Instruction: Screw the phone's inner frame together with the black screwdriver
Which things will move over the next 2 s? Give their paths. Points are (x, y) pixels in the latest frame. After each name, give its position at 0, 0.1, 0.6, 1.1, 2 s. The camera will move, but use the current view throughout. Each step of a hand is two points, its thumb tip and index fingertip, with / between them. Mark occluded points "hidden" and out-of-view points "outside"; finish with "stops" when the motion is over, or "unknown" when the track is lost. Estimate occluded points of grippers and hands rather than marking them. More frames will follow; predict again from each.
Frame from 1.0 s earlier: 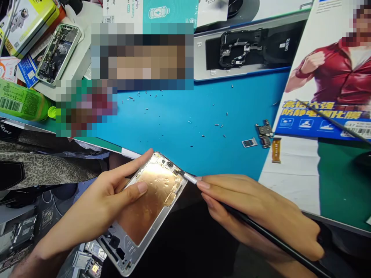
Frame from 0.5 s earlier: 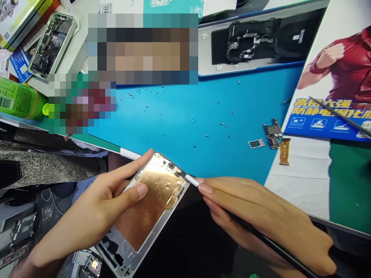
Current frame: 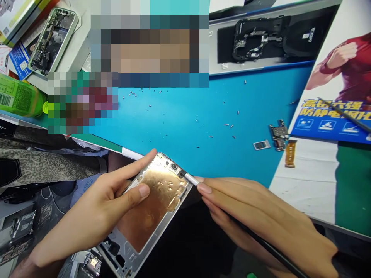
black screwdriver with silver tip: (248, 229) (248, 229) (248, 229) (248, 226) (244, 220)
right hand: (217, 199)/(197, 188) (216, 200)/(196, 190) (214, 199)/(193, 188) (214, 199)/(192, 186) (209, 196)/(191, 183)

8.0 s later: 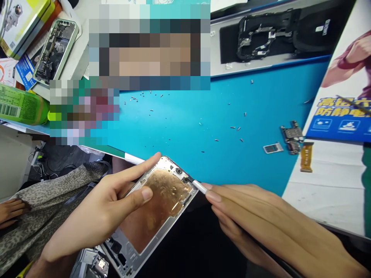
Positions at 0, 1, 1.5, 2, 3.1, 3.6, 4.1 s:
black screwdriver with silver tip: hidden (247, 228) (243, 225) (240, 223) (249, 222) (253, 221) (235, 217)

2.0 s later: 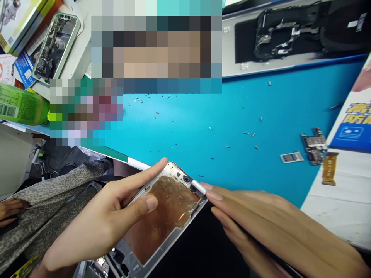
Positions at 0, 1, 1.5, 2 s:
black screwdriver with silver tip: (252, 238) (262, 237) (268, 237) (248, 232)

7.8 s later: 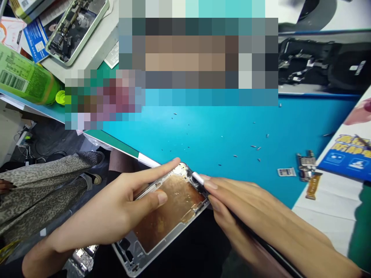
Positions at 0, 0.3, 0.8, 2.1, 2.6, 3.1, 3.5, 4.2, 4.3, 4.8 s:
black screwdriver with silver tip: (247, 233) (248, 231) (256, 233) (255, 230) (248, 226) (254, 232) (262, 237) (256, 224) (255, 224) (256, 232)

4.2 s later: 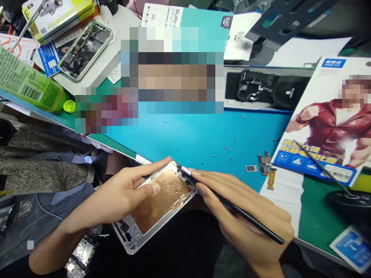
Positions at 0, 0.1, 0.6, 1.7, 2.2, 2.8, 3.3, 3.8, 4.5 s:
phone inner frame with copper foil: (155, 206) (155, 206) (156, 205) (156, 204) (159, 256) outside outside outside (157, 204)
black screwdriver with silver tip: (228, 204) (227, 204) (229, 211) (228, 208) (307, 207) outside outside hidden (352, 211)
left hand: (165, 185)/(171, 158) (167, 186)/(172, 158) (165, 183)/(171, 159) (164, 184)/(170, 159) (127, 254)/(138, 206) outside/(136, 227) outside/(136, 235) outside/(131, 207) (171, 182)/(166, 149)
right hand: (200, 187)/(194, 178) (200, 188)/(193, 179) (199, 189)/(192, 181) (200, 192)/(193, 177) (274, 177)/(273, 169) (156, 259)/(151, 253) (167, 267)/(168, 261) outside (260, 181)/(261, 174)

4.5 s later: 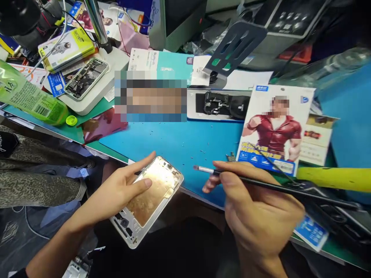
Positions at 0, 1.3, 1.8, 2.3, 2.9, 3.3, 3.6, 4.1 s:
phone inner frame with copper foil: (147, 201) (153, 194) (152, 192) (152, 194) (150, 192) stops
black screwdriver with silver tip: (267, 185) hidden hidden (199, 174) (199, 174) (197, 170) stops
left hand: (157, 179)/(155, 154) (149, 182)/(149, 166) (150, 177)/(152, 164) (151, 176)/(151, 164) (153, 174)/(153, 164) stops

